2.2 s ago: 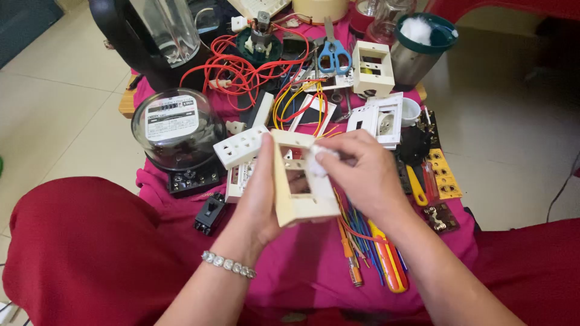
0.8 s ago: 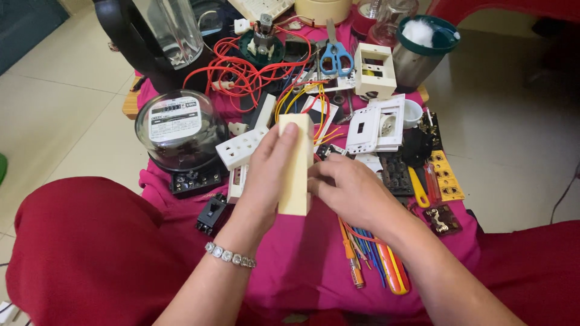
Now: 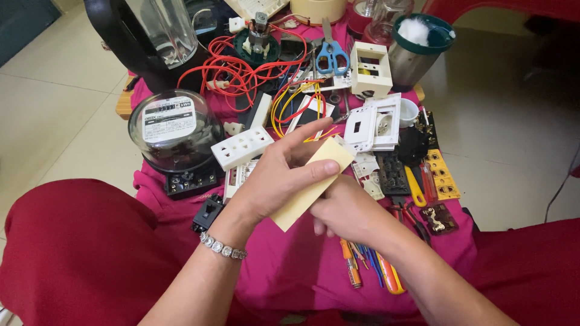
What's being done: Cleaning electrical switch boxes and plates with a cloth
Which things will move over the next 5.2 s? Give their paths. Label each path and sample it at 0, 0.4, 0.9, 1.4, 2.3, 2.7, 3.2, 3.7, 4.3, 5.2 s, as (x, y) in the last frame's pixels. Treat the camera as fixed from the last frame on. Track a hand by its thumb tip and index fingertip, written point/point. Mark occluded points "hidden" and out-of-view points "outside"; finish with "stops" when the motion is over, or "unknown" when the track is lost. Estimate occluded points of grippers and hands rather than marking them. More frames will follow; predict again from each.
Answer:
cream plastic switch box: (310, 184) (313, 180) (308, 178) (323, 199) (306, 170) (308, 183) (291, 167) (307, 186) (325, 182) (296, 173)
left hand: (336, 173)/(329, 121) (340, 171)/(340, 124) (334, 163)/(333, 120) (350, 184)/(352, 144) (311, 138)/(315, 122) (333, 162)/(333, 134) (294, 133)/(300, 117) (332, 168)/(329, 141) (340, 163)/(345, 140) (305, 146)/(307, 125)
right hand: (313, 205)/(301, 206) (311, 198)/(303, 192) (306, 200)/(290, 202) (319, 224)/(303, 216) (305, 179)/(298, 177) (302, 212)/(294, 201) (288, 186)/(288, 182) (302, 212)/(295, 200) (316, 210)/(307, 207) (286, 194)/(288, 188)

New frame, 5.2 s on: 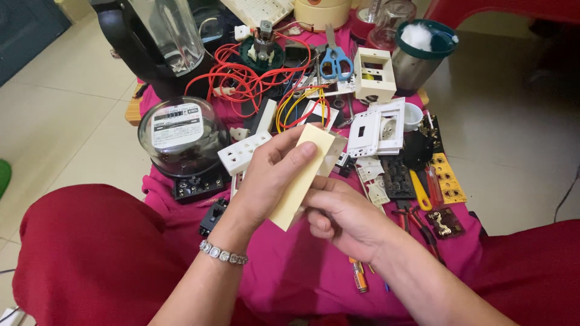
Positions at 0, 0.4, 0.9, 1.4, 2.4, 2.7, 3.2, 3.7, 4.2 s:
cream plastic switch box: (304, 177) (280, 147) (321, 163) (323, 168) (334, 177) (332, 177) (330, 175) (324, 170) (321, 163)
white cotton wad: hidden (344, 128) hidden hidden hidden hidden hidden (327, 148) (328, 157)
left hand: (313, 149)/(315, 129) (231, 122)/(270, 119) (310, 128)/(305, 126) (302, 140)/(311, 133) (306, 153)/(343, 156) (302, 151)/(339, 156) (303, 146)/(336, 152) (294, 146)/(325, 148) (281, 130)/(328, 135)
right hand: (294, 197)/(296, 191) (355, 123)/(350, 109) (330, 152)/(330, 145) (334, 154)/(335, 151) (329, 155)/(327, 158) (331, 158)/(329, 159) (335, 158)/(330, 158) stops

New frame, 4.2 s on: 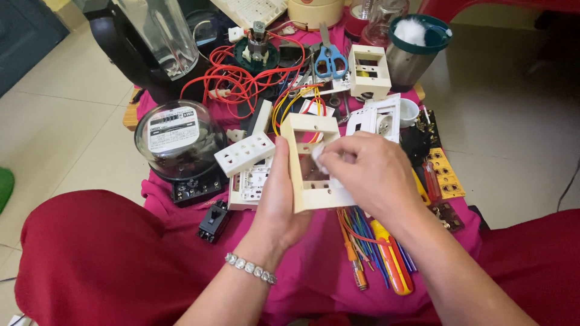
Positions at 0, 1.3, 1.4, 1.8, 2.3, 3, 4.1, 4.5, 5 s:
cream plastic switch box: (314, 163) (315, 158) (314, 156) (304, 149) (313, 157) (316, 161) (313, 170) (314, 179) (323, 178)
white cotton wad: (320, 157) hidden hidden (337, 147) hidden hidden (332, 139) (344, 120) (348, 130)
left hand: (273, 132)/(320, 136) (289, 133)/(318, 141) (286, 131)/(314, 143) (279, 128)/(308, 131) (295, 128)/(315, 138) (301, 129)/(314, 136) (287, 147)/(318, 153) (288, 154)/(324, 159) (312, 149)/(301, 131)
right hand: (331, 159)/(323, 159) (319, 179)/(320, 183) (318, 179)/(314, 181) (340, 144)/(345, 145) (327, 158)/(329, 155) (332, 173)/(334, 176) (328, 145)/(328, 131) (349, 130)/(345, 118) (345, 136)/(347, 127)

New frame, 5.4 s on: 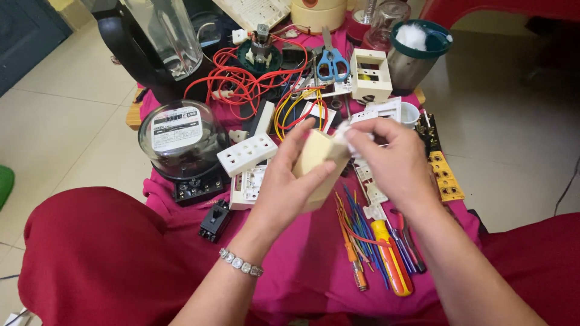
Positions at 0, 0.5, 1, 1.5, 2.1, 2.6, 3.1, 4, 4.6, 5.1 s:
cream plastic switch box: (319, 168) (320, 163) (331, 169) (322, 181) (316, 165) (325, 175) (283, 143) (279, 138) (276, 128) (316, 149)
white cotton wad: (346, 136) (335, 136) (370, 138) (341, 141) (341, 137) (340, 137) (304, 178) (310, 157) (337, 136) (342, 136)
left hand: (337, 168)/(314, 117) (336, 176)/(325, 138) (318, 152)/(313, 125) (310, 144)/(329, 158) (285, 125)/(321, 135) (297, 142)/(325, 150) (267, 110)/(268, 115) (240, 115)/(281, 118) (227, 110)/(265, 108) (272, 123)/(303, 121)
right hand: (349, 139)/(348, 133) (339, 140)/(338, 133) (370, 121)/(363, 121) (340, 134)/(344, 122) (344, 138)/(344, 131) (344, 134)/(342, 126) (296, 183)/(294, 172) (313, 158)/(313, 149) (343, 134)/(342, 128) (345, 128)/(344, 120)

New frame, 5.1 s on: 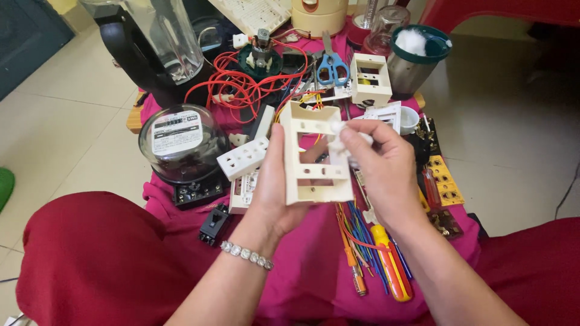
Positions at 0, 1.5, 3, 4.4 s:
cream plastic switch box: (315, 154) (329, 171) (307, 174) (313, 142)
white cotton wad: (341, 141) (362, 131) (311, 149) (368, 133)
left hand: (271, 128)/(302, 126) (303, 141)/(334, 149) (277, 145)/(306, 159) (231, 127)/(263, 135)
right hand: (344, 134)/(343, 125) (377, 124)/(374, 113) (322, 160)/(325, 143) (355, 135)/(355, 120)

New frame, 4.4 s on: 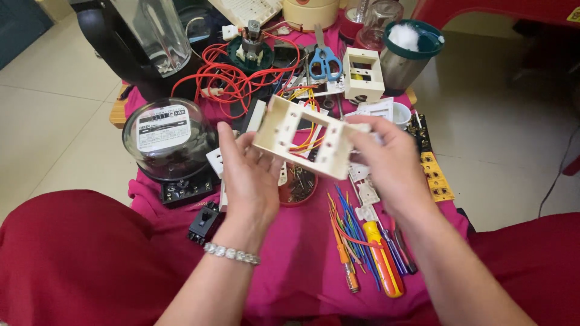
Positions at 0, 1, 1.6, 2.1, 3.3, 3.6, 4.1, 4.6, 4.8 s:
cream plastic switch box: (304, 139) (307, 194) (314, 187) (317, 180) (291, 150) (316, 163) (293, 154) (268, 151) (262, 151)
white cotton wad: (359, 129) (321, 158) (330, 152) (344, 149) (317, 142) (324, 157) (335, 180) (312, 170) (306, 179)
left hand: (218, 123)/(251, 132) (312, 168)/(311, 168) (324, 167)/(319, 162) (295, 134)/(303, 147) (240, 104)/(287, 121) (271, 122)/(307, 127) (249, 121)/(269, 126) (229, 114)/(251, 121) (228, 120)/(247, 122)
right hand: (346, 132)/(346, 116) (331, 150)/(316, 148) (336, 140)/(321, 139) (345, 134)/(339, 127) (326, 147)/(317, 138) (346, 139)/(338, 131) (326, 158)/(315, 152) (309, 171)/(309, 155) (300, 180)/(294, 169)

